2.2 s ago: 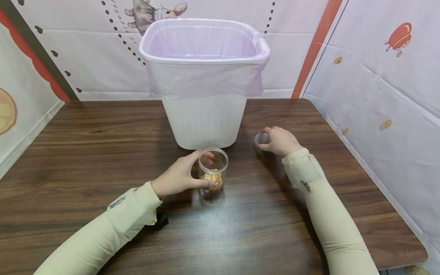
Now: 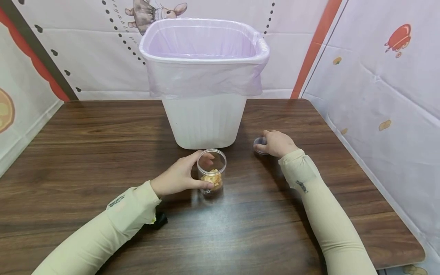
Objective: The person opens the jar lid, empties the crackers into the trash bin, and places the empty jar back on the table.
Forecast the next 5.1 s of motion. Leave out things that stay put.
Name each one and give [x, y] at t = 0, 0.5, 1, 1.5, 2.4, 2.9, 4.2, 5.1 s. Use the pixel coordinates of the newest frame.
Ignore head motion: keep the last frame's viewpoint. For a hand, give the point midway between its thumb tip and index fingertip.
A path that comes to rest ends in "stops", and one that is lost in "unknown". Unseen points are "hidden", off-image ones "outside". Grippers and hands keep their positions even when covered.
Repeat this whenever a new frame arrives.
clear plastic jar: [212, 171] [211, 172] [210, 174] [210, 175] [208, 176] [209, 177] [208, 177] [182, 153]
bunch of yellow crackers: [211, 180] [211, 180] [211, 180] [211, 180] [211, 180] [211, 180] [211, 180] [190, 161]
left hand: [211, 172] [210, 173] [209, 176] [208, 176] [208, 177] [207, 179] [208, 178] [183, 151]
right hand: [257, 141] [257, 137] [262, 121] [263, 99] [271, 50] [256, 31] [251, 39] [251, 39]

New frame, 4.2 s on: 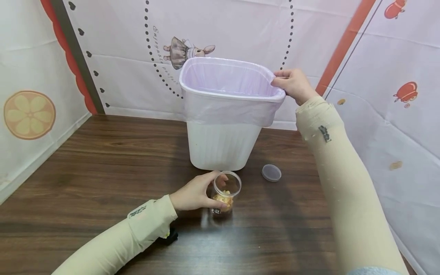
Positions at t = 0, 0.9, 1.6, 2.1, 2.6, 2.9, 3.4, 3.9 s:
clear plastic jar: [225, 192] [207, 168] [196, 155] [183, 144] [178, 140] [172, 135] [164, 124] [164, 118]
bunch of yellow crackers: [223, 201] [207, 176] [198, 164] [187, 153] [183, 150] [178, 145] [167, 134] [167, 129]
left hand: [225, 194] [207, 166] [197, 152] [183, 138] [177, 132] [170, 127] [162, 114] [163, 107]

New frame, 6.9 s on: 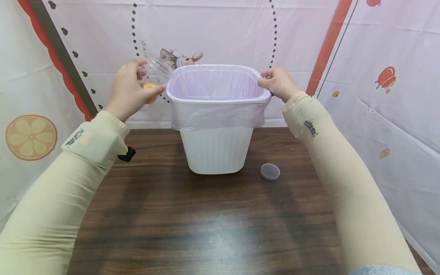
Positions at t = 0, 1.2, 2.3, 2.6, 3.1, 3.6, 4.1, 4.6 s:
clear plastic jar: [153, 81] [155, 70] [162, 67] [165, 67] stops
bunch of yellow crackers: [149, 90] [150, 76] [164, 76] [167, 76] [170, 78] [171, 78] [178, 82] hidden
left hand: [152, 71] [157, 67] [165, 68] [167, 68] [169, 71] [170, 70] [170, 72] [167, 71]

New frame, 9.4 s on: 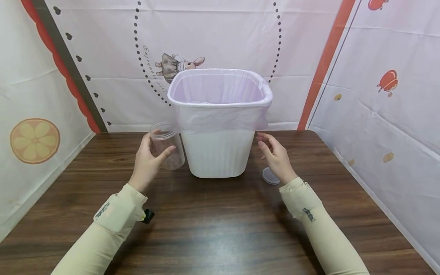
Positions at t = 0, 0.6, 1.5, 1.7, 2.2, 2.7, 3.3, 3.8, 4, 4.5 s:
clear plastic jar: [168, 146] [172, 151] [196, 169] [203, 175] [210, 183] [213, 186] stops
left hand: [163, 138] [168, 143] [192, 164] [200, 172] [207, 183] [210, 186] stops
right hand: [256, 138] [257, 137] [255, 139] [254, 139] [250, 142] [251, 153] [246, 161] [237, 172] [234, 176] [233, 181]

